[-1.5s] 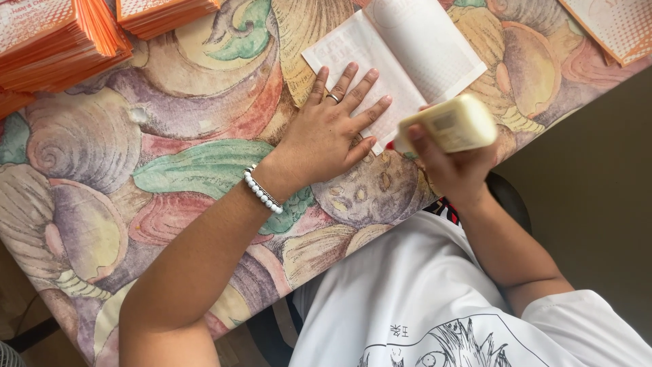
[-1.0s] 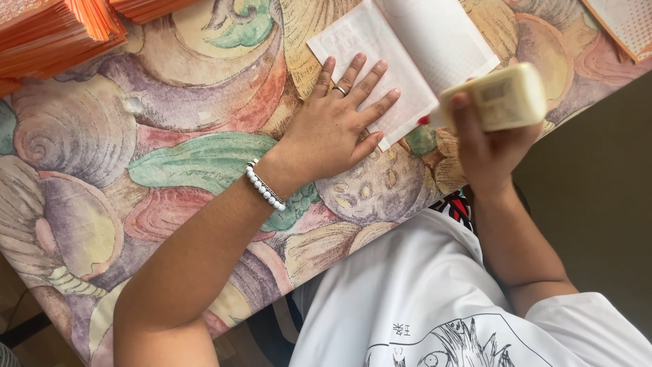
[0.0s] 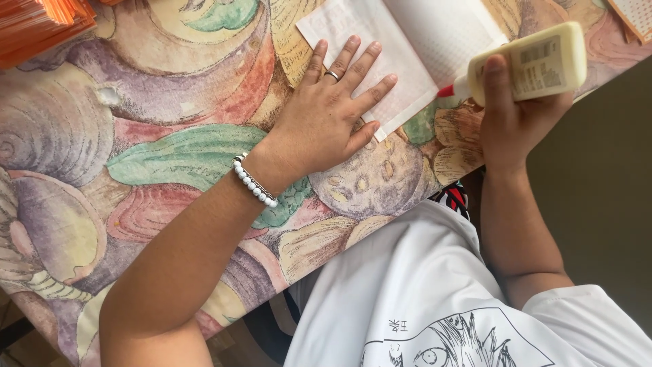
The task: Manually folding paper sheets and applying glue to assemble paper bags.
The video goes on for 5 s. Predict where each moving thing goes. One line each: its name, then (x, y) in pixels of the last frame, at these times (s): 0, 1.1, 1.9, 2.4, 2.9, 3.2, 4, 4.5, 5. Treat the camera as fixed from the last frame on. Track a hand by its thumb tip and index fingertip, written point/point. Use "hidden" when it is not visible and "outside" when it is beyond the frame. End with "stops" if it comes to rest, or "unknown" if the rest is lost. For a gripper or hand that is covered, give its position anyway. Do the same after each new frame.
glue bottle with red tip: (523, 67) (586, 66) (473, 121) (450, 134) (447, 135) (462, 115) (507, 67) (524, 49) (538, 41)
orange and white Waffle Haus paper bag: (401, 45) (345, 70) (344, 80) stops
left hand: (380, 126)/(395, 78) (383, 113)/(390, 99) (371, 165)/(387, 124) (370, 164)/(385, 125) stops
right hand: (496, 54)/(497, 69) (554, 71)/(554, 56) (429, 129)/(443, 113) (410, 135)/(425, 119) (409, 134)/(428, 118) (423, 113)/(448, 100) (466, 58)/(492, 64) (481, 42)/(506, 44) (500, 34)/(520, 35)

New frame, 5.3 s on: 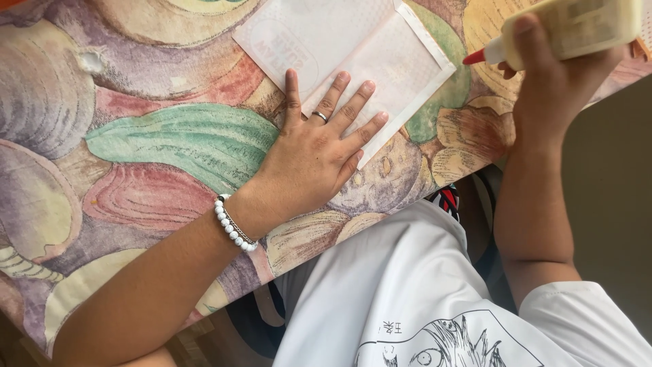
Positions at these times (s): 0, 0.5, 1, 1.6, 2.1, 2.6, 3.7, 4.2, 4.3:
glue bottle with red tip: (568, 29) (522, 5) outside stops
orange and white Waffle Haus paper bag: (345, 64) (370, 79) (382, 76) (416, 173) (408, 201) (414, 122) (411, 139) (415, 135) (409, 127)
left hand: (365, 156)/(387, 117) (349, 156)/(381, 147) (356, 153)/(379, 149) (298, 45)/(318, 92) (387, 162)/(384, 160) (359, 145)/(351, 137) (355, 129)/(353, 117) (362, 125)/(359, 113) (365, 130)/(362, 116)
right hand: (524, 21)/(587, 10) outside/(552, 12) (417, 74)/outside (443, 162)/(442, 158) (475, 193)/(426, 111) (432, 113)/(487, 10) (465, 112)/outside (428, 164)/(455, 57) (386, 147)/(405, 98)

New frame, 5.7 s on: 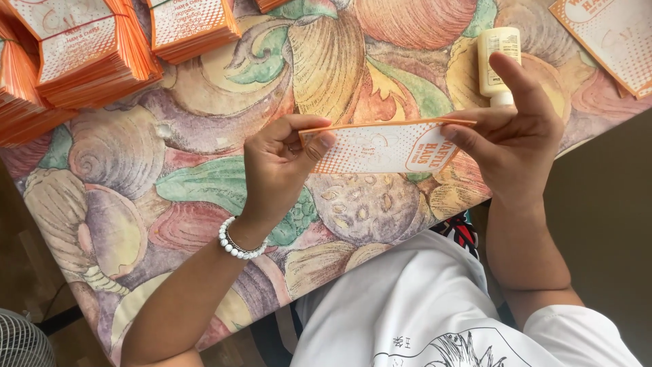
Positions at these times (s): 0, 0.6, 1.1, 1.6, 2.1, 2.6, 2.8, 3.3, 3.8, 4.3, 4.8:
orange and white Waffle Haus paper bag: (385, 147) (388, 146) (375, 141) (378, 147) (370, 148) (375, 144) (378, 148) (400, 161) (511, 117) (617, 9) (603, 17)
loose stack of Waffle Haus paper bags: (611, 39) (611, 39) (611, 39) (611, 39) (611, 39) (611, 39) (611, 39) (611, 39) (611, 39) (611, 39) (586, 39)
left hand: (330, 138)/(329, 124) (320, 132)/(318, 120) (361, 186)/(354, 145) (339, 193)/(338, 146) (343, 183)/(335, 143) (337, 180)/(336, 144) (334, 179)/(335, 144) (378, 235)/(361, 178) (424, 258)/(418, 220) (385, 236)/(380, 196) (379, 208)/(389, 176)
right hand: (448, 132)/(496, 59) (424, 102)/(429, 76) (370, 150)/(357, 132) (415, 122)/(404, 98) (374, 144)/(359, 121) (388, 140)/(375, 133) (386, 160)/(365, 140) (461, 200)/(498, 140) (565, 125)/(617, 74) (619, 13)/outside outside

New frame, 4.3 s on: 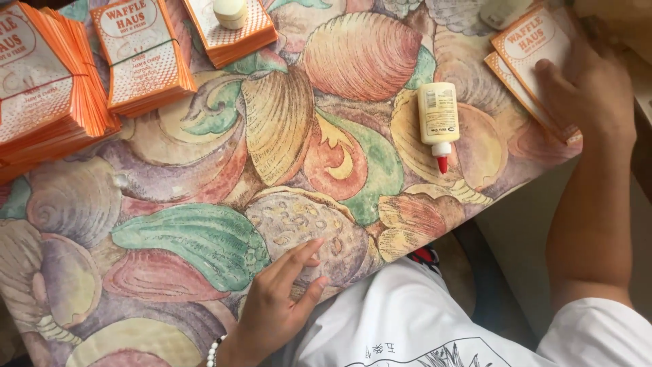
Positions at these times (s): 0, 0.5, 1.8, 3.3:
loose stack of Waffle Haus paper bags: (535, 76) (528, 80) (415, 43) (282, 62)
left hand: (325, 281)/(321, 241) (322, 252)/(331, 220) (262, 135)/(210, 56) (254, 117)/(242, 96)
right hand: (543, 65)/(572, 9) (528, 50)/(577, 31) (399, 57)/(435, 23) (276, 126)/(268, 74)

